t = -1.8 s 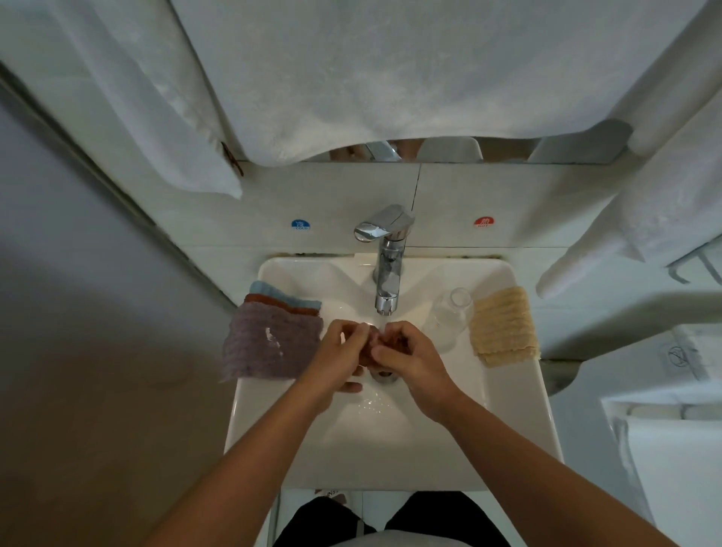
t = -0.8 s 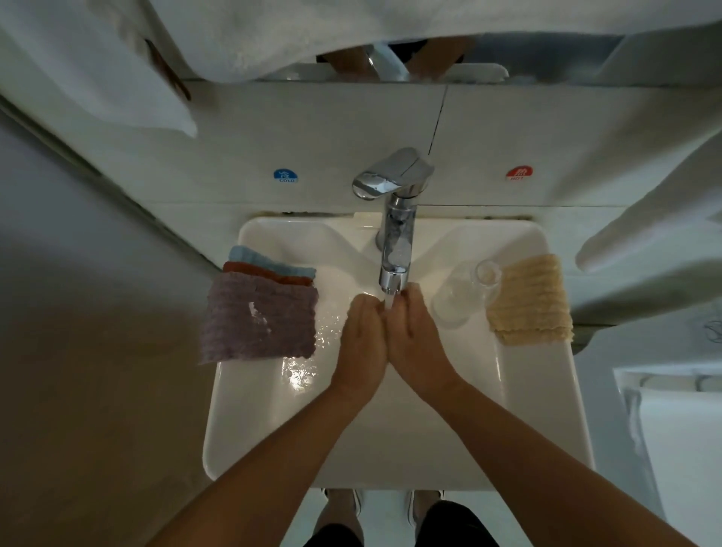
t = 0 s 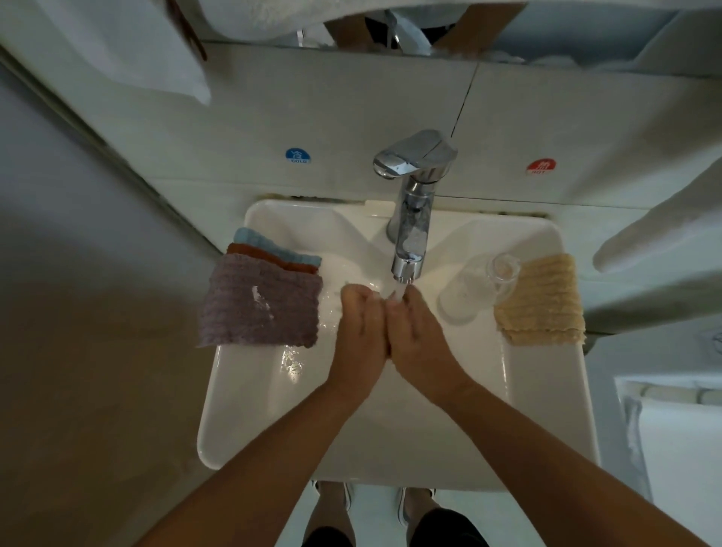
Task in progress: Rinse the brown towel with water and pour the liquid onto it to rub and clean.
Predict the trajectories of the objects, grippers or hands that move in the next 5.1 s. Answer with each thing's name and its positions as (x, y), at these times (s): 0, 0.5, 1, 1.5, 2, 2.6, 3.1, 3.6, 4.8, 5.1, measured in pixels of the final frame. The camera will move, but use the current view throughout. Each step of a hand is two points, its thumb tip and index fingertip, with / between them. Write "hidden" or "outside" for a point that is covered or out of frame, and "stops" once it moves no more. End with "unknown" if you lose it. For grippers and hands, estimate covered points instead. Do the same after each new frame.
brown towel: (388, 342) (397, 345) (389, 354) (387, 329) (387, 331) (388, 321) (382, 338) (395, 321) (386, 311) (390, 331)
left hand: (382, 301)/(375, 304) (383, 292)/(388, 294) (385, 308)/(384, 318) (382, 284)/(381, 296) (365, 300)/(373, 320) (375, 313)/(358, 287) (366, 291)/(372, 315) (376, 297)/(384, 294) (367, 295)/(386, 295) (370, 282)/(376, 288)
right hand: (390, 296)/(387, 308) (401, 283)/(390, 301) (386, 307)/(384, 312) (398, 296)/(392, 314) (380, 353)/(393, 320) (402, 318)/(424, 284) (385, 305)/(387, 315) (409, 298)/(412, 297) (389, 296)/(379, 298) (382, 294)/(388, 291)

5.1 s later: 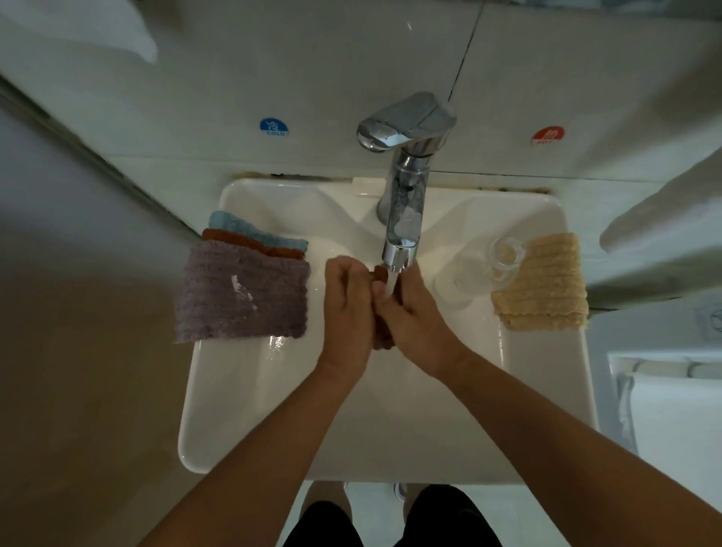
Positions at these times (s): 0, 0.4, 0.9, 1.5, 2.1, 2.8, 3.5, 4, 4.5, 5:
brown towel: (382, 321) (380, 303) (400, 289) (402, 343) (399, 336) (392, 332) (377, 325) (385, 322) (380, 318) (393, 303)
left hand: (360, 268)/(366, 275) (361, 269)/(371, 280) (400, 300)/(402, 305) (400, 297)/(397, 300) (386, 291)/(386, 303) (382, 281)/(382, 292) (362, 306)/(377, 323) (365, 302)/(370, 302) (378, 297)/(384, 311) (384, 294)/(388, 301)
right hand: (372, 282)/(380, 278) (387, 296)/(384, 274) (408, 280)/(406, 282) (405, 268)/(400, 283) (398, 272)/(397, 281) (401, 277)/(397, 294) (385, 344)/(393, 283) (401, 299)/(404, 303) (395, 270)/(390, 284) (404, 272)/(405, 274)

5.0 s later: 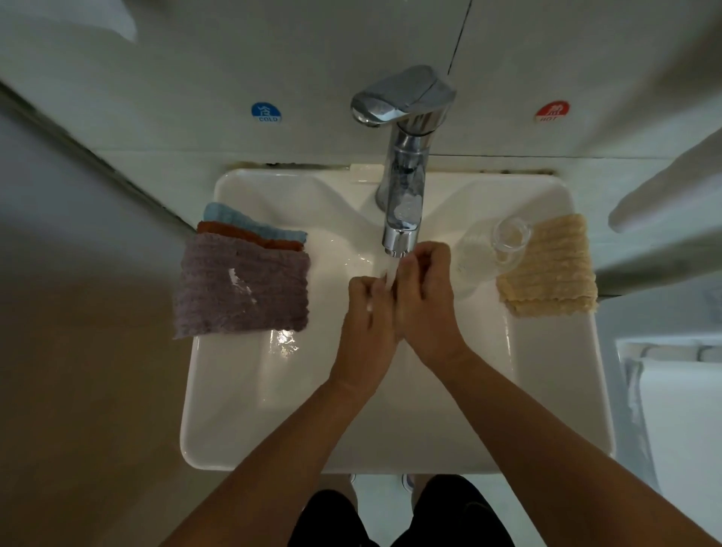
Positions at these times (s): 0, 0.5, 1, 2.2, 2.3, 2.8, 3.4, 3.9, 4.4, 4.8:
brown towel: (395, 291) (368, 284) (396, 307) (379, 305) (381, 303) (392, 297) (396, 315) (390, 302) (388, 307) (389, 309)
chrome faucet lever: (402, 97) (402, 97) (402, 97) (402, 97) (402, 97) (402, 97) (402, 97) (404, 95) (394, 112) (394, 112)
left hand: (386, 282)/(390, 289) (354, 249)/(362, 267) (382, 278)/(388, 296) (362, 277)/(377, 292) (368, 273)/(380, 293) (375, 268)/(400, 303) (383, 308)/(370, 287) (367, 204)/(359, 96) (344, 238)/(330, 166) (363, 294)/(369, 277)
right hand: (405, 259)/(406, 260) (372, 282)/(376, 295) (399, 264)/(395, 276) (399, 273)/(392, 288) (395, 275)/(389, 292) (403, 267)/(394, 309) (392, 313)/(387, 292) (389, 302)/(389, 282) (389, 306)/(391, 284) (399, 308)/(400, 262)

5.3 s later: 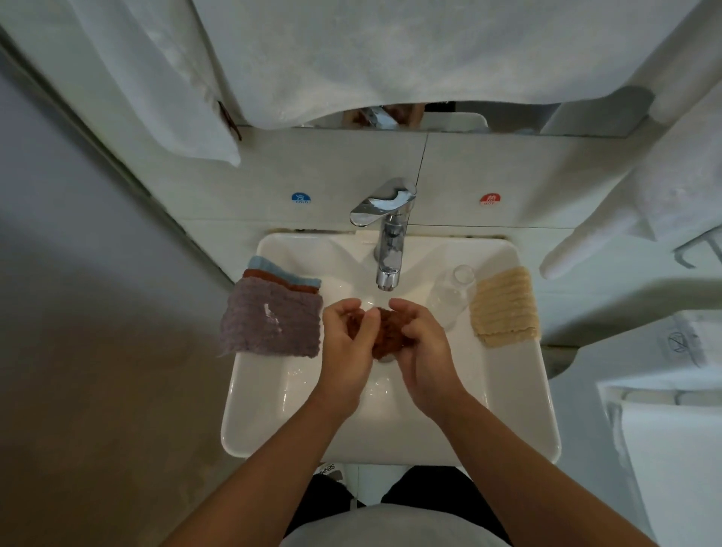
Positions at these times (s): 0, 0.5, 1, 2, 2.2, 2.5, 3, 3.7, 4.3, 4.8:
brown towel: (386, 332) (384, 367) (385, 359) (387, 345) (387, 349) (383, 349) (384, 353) hidden hidden hidden
left hand: (374, 312)/(367, 307) (377, 325)/(378, 338) (370, 319)/(379, 333) (375, 331)/(376, 327) (367, 321)/(374, 333) (373, 333)/(376, 332) (377, 318)/(383, 330) (366, 316)/(382, 336) (378, 317)/(380, 335) (371, 315)/(380, 333)
right hand: (399, 329)/(384, 308) (392, 329)/(379, 339) (384, 321)/(378, 343) (383, 328)/(374, 333) (390, 322)/(370, 340) (379, 331)/(376, 331) (389, 324)/(382, 333) (381, 312)/(378, 345) (387, 316)/(386, 339) (381, 318)/(382, 342)

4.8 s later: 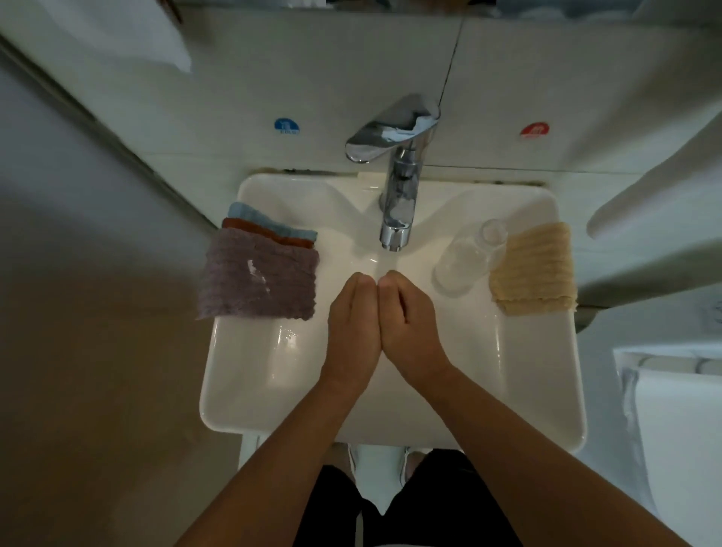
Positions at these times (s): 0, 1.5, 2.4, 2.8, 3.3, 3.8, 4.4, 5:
brown towel: hidden (383, 314) (408, 320) (413, 294) (395, 295) (420, 261) (391, 271) (397, 298)
left hand: (372, 279)/(383, 303) (368, 262)/(389, 291) (375, 295)/(368, 301) (360, 253)/(341, 262) (337, 217)/(326, 232) (294, 214)/(294, 244) (306, 222)/(311, 206) (309, 300)/(316, 215)
right hand: (385, 283)/(385, 311) (380, 268)/(384, 302) (436, 291)/(456, 301) (467, 278)/(494, 266) (511, 288)/(482, 280) (557, 204)/(522, 213) (502, 266)/(522, 185) (503, 288)/(496, 223)

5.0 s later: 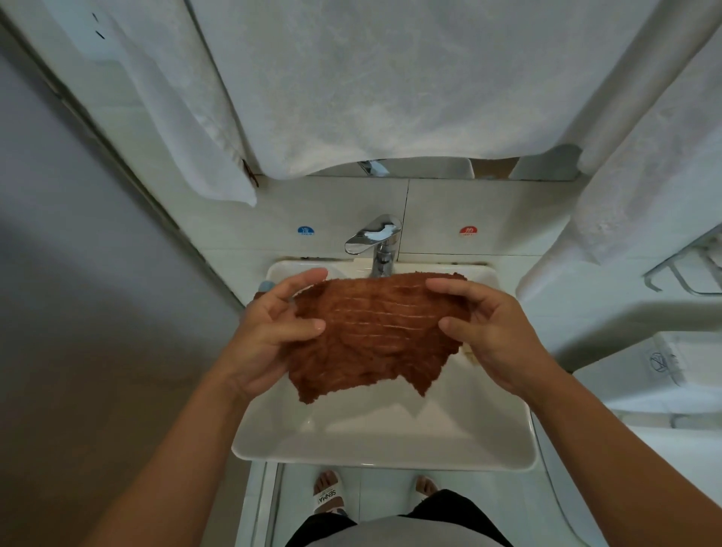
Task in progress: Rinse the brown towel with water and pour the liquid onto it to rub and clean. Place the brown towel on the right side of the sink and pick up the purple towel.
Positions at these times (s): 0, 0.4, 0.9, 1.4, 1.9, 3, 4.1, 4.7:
brown towel: (376, 332) (380, 339) (382, 346) (392, 333) (470, 372) (511, 334) (492, 336) (492, 336)
left hand: (325, 331)/(328, 285) (312, 323)/(328, 312) (328, 367)/(344, 355) (323, 317)/(319, 308) (395, 339)/(389, 344) (487, 349)/(476, 323) (344, 359)/(340, 344) (252, 352)/(253, 339)
right hand: (438, 325)/(429, 287) (441, 320)/(424, 316) (427, 369)/(411, 336) (460, 329)/(458, 318) (554, 350)/(540, 352) (555, 350)/(543, 318) (417, 373)/(410, 363) (312, 355)/(308, 349)

